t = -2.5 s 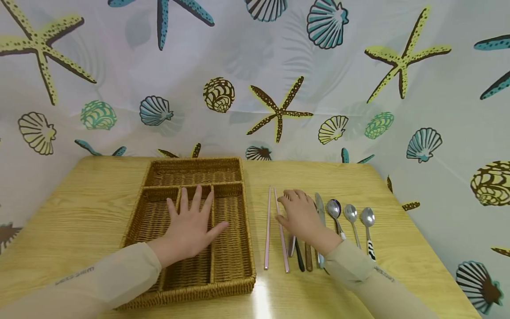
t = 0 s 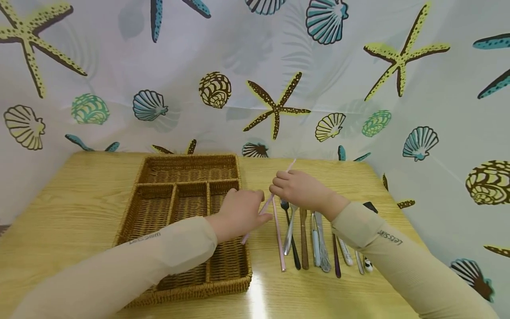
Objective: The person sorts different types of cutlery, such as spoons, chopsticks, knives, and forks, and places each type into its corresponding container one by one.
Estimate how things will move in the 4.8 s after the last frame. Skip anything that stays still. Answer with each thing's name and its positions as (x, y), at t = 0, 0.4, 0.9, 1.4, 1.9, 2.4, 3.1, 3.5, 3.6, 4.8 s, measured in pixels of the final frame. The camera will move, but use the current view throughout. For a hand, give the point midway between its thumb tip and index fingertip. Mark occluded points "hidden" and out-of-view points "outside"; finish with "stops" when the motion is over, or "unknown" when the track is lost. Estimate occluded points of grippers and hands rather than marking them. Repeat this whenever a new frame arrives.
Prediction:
pink chopstick: (269, 201) (259, 197) (244, 190) (210, 169) (195, 167) (195, 170) (197, 177) (189, 177) stops
left hand: (266, 211) (251, 202) (233, 192) (194, 173) (176, 171) (180, 171) (183, 176) (186, 164) (191, 166) (205, 191)
right hand: (277, 190) (273, 191) (264, 189) (291, 186) (310, 195) (313, 199) (316, 204) (296, 205) (287, 205) (274, 211)

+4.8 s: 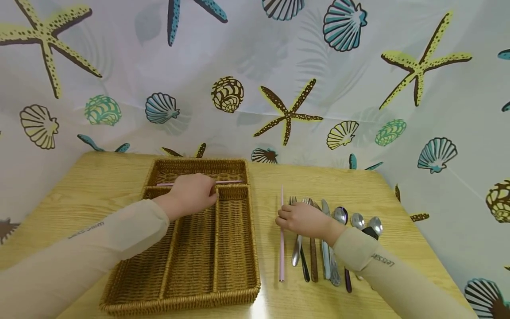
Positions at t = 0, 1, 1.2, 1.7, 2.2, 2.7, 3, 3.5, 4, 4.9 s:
pink chopstick: (282, 234) (258, 208) (256, 204) (246, 190) (219, 171) (204, 178) (203, 181) stops
left hand: (216, 196) (244, 207) (245, 208) (226, 193) (194, 177) (181, 179) (182, 179) (181, 184) (192, 168) (231, 196)
right hand: (284, 218) (275, 201) (272, 199) (280, 190) (301, 192) (301, 192) (304, 193) (316, 199) (321, 211) (302, 221)

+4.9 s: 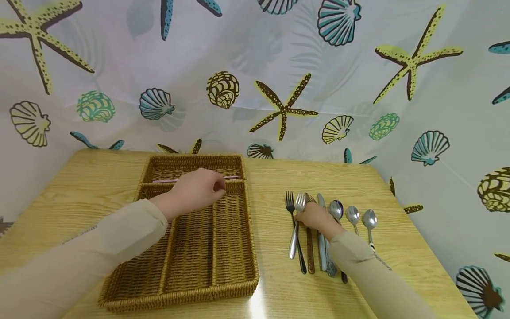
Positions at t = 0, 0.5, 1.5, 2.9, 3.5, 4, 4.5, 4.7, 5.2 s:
silver fork: (296, 225) (297, 222) (265, 213) (154, 229) (165, 235) stops
left hand: (228, 191) (235, 210) (264, 221) (162, 233) (171, 240) (170, 222) (188, 213) (191, 214) (203, 210)
right hand: (298, 216) (298, 214) (270, 205) (278, 199) (282, 197) (299, 206) (295, 221) (293, 220) (292, 215)

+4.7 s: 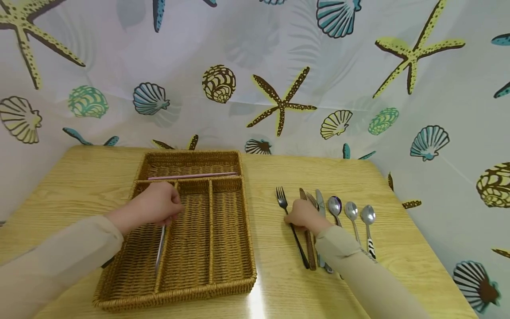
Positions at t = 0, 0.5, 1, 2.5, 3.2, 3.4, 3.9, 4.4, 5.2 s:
black fork: (292, 228) (290, 222) (282, 214) (248, 208) (193, 213) (173, 217) (151, 229) (159, 239) (158, 240)
left hand: (187, 212) (199, 208) (219, 213) (247, 222) (198, 226) (180, 230) (158, 241) (165, 248) (162, 253)
right hand: (291, 217) (290, 212) (280, 205) (252, 197) (262, 197) (263, 197) (264, 200) (266, 199) (305, 196)

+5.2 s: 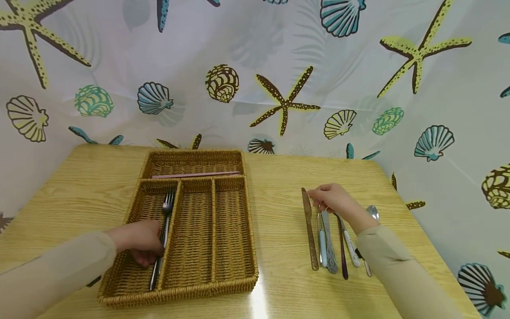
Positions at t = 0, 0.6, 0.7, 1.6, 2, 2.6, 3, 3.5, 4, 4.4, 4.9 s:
large silver fork: (318, 210) (321, 218) (322, 220) (320, 223) (317, 219) (286, 216) (272, 216) (257, 216) (246, 216) (232, 214) (191, 212)
left hand: (166, 251) (181, 207) (185, 206) (195, 210) (199, 211) (218, 211) (231, 214) (246, 217) (249, 222) (237, 221) (198, 219)
right hand: (308, 196) (318, 214) (319, 215) (314, 201) (310, 211) (286, 206) (272, 204) (260, 203) (250, 204) (249, 203) (264, 201)

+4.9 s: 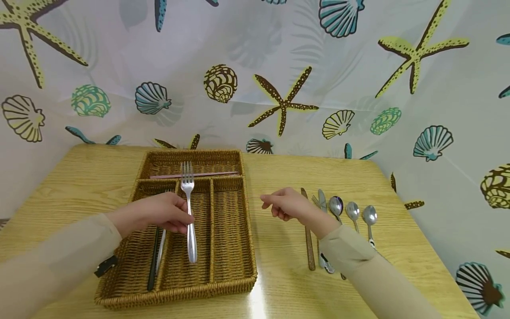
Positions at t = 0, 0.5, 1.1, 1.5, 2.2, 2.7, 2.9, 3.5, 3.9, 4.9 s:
large silver fork: (190, 212) (153, 225) (154, 236) stops
fork with light blue handle: (321, 257) (321, 257) (321, 257) (321, 257) (321, 257) (321, 257) (321, 232) (319, 229) (304, 224) (272, 222)
left hand: (196, 219) (162, 227) (161, 236) (164, 241) (165, 233) (168, 223) (173, 212) (186, 210) (196, 210) (224, 216)
right hand: (263, 201) (269, 200) (275, 198) (276, 199) (300, 197) (316, 213) (317, 216) (319, 218) (305, 211) (275, 205)

